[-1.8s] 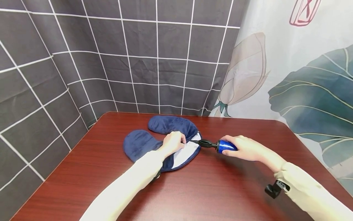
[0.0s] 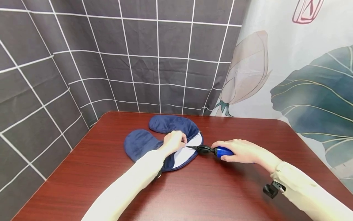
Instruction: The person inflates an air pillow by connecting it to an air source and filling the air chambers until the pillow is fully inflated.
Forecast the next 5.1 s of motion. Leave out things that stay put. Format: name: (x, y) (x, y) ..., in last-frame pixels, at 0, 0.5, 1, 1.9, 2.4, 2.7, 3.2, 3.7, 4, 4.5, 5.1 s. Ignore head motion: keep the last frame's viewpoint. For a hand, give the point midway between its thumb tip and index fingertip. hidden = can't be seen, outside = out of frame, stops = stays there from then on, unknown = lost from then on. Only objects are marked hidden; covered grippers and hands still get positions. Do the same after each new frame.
navy blue U-shaped inflatable neck pillow: (162, 141) (162, 141) (162, 141) (162, 142) (158, 141) (157, 141) (153, 141) (152, 141) (154, 141) stops
blue hand air pump with black nozzle: (222, 152) (221, 150) (221, 149) (218, 145) (215, 147) (213, 147) (209, 146) (208, 143) (210, 144) (211, 144) (213, 145)
left hand: (187, 145) (187, 145) (188, 145) (187, 145) (183, 143) (180, 142) (177, 142) (179, 138) (194, 139) (204, 143) (203, 144)
right hand: (219, 154) (219, 153) (219, 152) (217, 150) (211, 148) (209, 148) (205, 147) (206, 144) (212, 146) stops

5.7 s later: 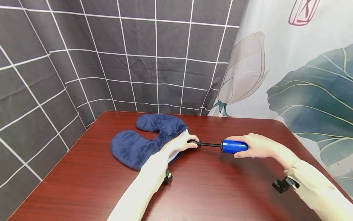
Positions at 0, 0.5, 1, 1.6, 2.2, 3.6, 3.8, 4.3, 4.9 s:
blue hand air pump with black nozzle: (229, 147) (235, 148) (235, 147) (234, 147) (212, 143) (234, 145) (223, 144) (209, 144) (231, 145)
right hand: (233, 149) (240, 150) (239, 150) (237, 150) (214, 145) (237, 147) (226, 146) (210, 145) (236, 147)

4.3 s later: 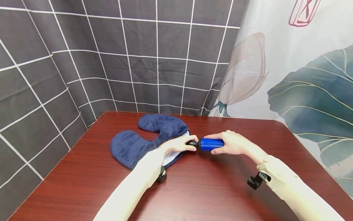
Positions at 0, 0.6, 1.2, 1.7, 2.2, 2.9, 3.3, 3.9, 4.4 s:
blue hand air pump with black nozzle: (209, 144) (232, 145) (225, 146) (208, 146) (220, 146) (233, 144) (215, 144) (216, 147) (237, 150)
right hand: (211, 146) (236, 147) (229, 148) (212, 148) (223, 148) (235, 147) (217, 146) (218, 148) (239, 151)

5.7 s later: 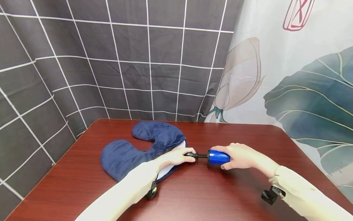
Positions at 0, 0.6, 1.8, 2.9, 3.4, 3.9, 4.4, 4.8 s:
blue hand air pump with black nozzle: (216, 157) (233, 158) (220, 158) (211, 156) (211, 156) (235, 158) (224, 156) (209, 156)
right hand: (219, 160) (235, 161) (223, 161) (213, 159) (213, 159) (237, 161) (226, 160) (210, 159)

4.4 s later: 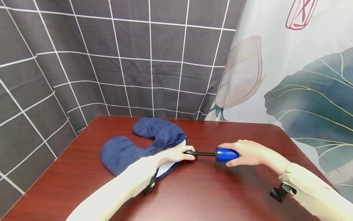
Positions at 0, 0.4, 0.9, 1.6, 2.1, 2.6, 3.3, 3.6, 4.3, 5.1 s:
blue hand air pump with black nozzle: (224, 155) (209, 154) (212, 155) (234, 157) (215, 154) (206, 155) (235, 158) (232, 155) (205, 153) (231, 156)
right hand: (226, 158) (210, 157) (214, 158) (236, 160) (216, 157) (208, 158) (238, 160) (234, 159) (206, 156) (233, 159)

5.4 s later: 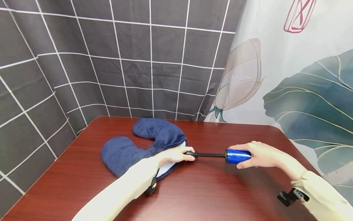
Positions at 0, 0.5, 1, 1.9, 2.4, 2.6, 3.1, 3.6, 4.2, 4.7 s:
blue hand air pump with black nozzle: (233, 157) (215, 154) (205, 156) (234, 158) (213, 156) (205, 156) (207, 157) (230, 159) (219, 156) (206, 157)
right hand: (236, 160) (215, 156) (206, 159) (235, 160) (214, 159) (206, 159) (209, 160) (232, 161) (219, 159) (206, 160)

